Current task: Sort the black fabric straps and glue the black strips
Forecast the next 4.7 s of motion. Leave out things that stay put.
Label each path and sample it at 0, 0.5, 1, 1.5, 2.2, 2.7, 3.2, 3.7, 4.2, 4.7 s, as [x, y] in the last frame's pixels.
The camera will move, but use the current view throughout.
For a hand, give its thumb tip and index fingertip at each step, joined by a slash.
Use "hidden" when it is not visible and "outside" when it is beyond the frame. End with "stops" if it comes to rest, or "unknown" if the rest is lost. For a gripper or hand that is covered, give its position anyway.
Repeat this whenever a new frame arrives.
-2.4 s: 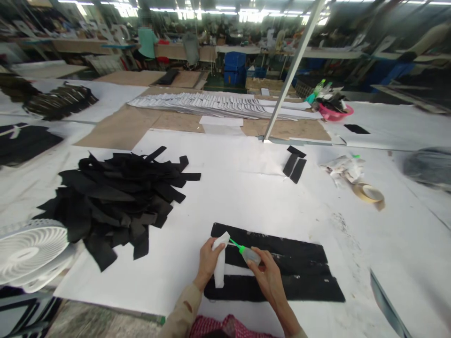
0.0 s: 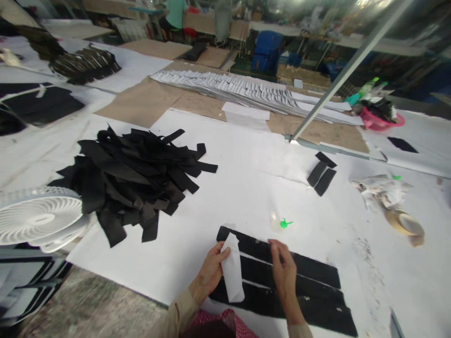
small white cloth: [232, 267] [231, 228] [221, 230] [221, 224] [222, 221] [219, 223] [218, 223] [219, 217] [224, 218] [229, 220]
left hand: [233, 248]/[233, 245] [222, 249]/[229, 239] [222, 249]/[228, 239] [221, 248]/[227, 238] [222, 250]/[227, 238] stops
right hand: [268, 246]/[268, 239] [242, 232]/[236, 227] [225, 232]/[219, 230] [224, 221]/[220, 222] [225, 223]/[220, 224] [223, 225]/[218, 225] [224, 224]/[219, 225] [222, 221]/[218, 223] [222, 219]/[218, 221] [238, 224]/[233, 225]

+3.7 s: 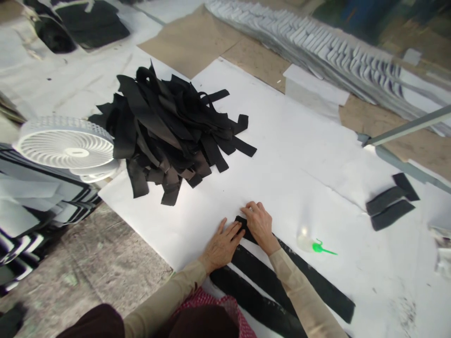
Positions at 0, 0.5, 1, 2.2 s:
small white cloth: [244, 208] [248, 212] [252, 216] [287, 267]
long black fabric strip: [293, 261] [293, 261] [293, 261] [282, 259]
left hand: [238, 243]/[246, 231] [238, 243]/[246, 231] [239, 243]/[247, 231] [247, 253]/[257, 245]
right hand: [246, 215]/[240, 214] [246, 213]/[240, 211] [263, 225]/[256, 223] [291, 266]/[286, 258]

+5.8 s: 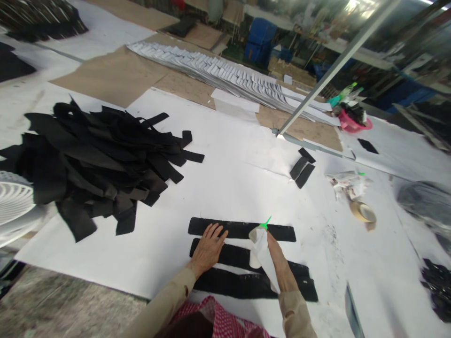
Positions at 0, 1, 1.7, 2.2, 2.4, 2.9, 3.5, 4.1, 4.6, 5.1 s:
glue bottle with green nozzle: [257, 234] [259, 205] stops
small white cloth: [264, 256] [232, 246] [248, 241] [258, 238] [245, 246] [232, 246] [234, 248] [233, 244] [239, 244] [239, 243]
long black fabric strip: [242, 230] [242, 230] [242, 230] [242, 230] [242, 230] [233, 224] [244, 232] [241, 233] [245, 232] [245, 232]
right hand: [260, 230]/[257, 230] [234, 245]/[232, 239] [227, 225]/[223, 224] [255, 221]/[253, 222] [240, 222]/[239, 221] [229, 221]/[229, 222] [227, 224]/[227, 225] [233, 222]/[233, 221] stops

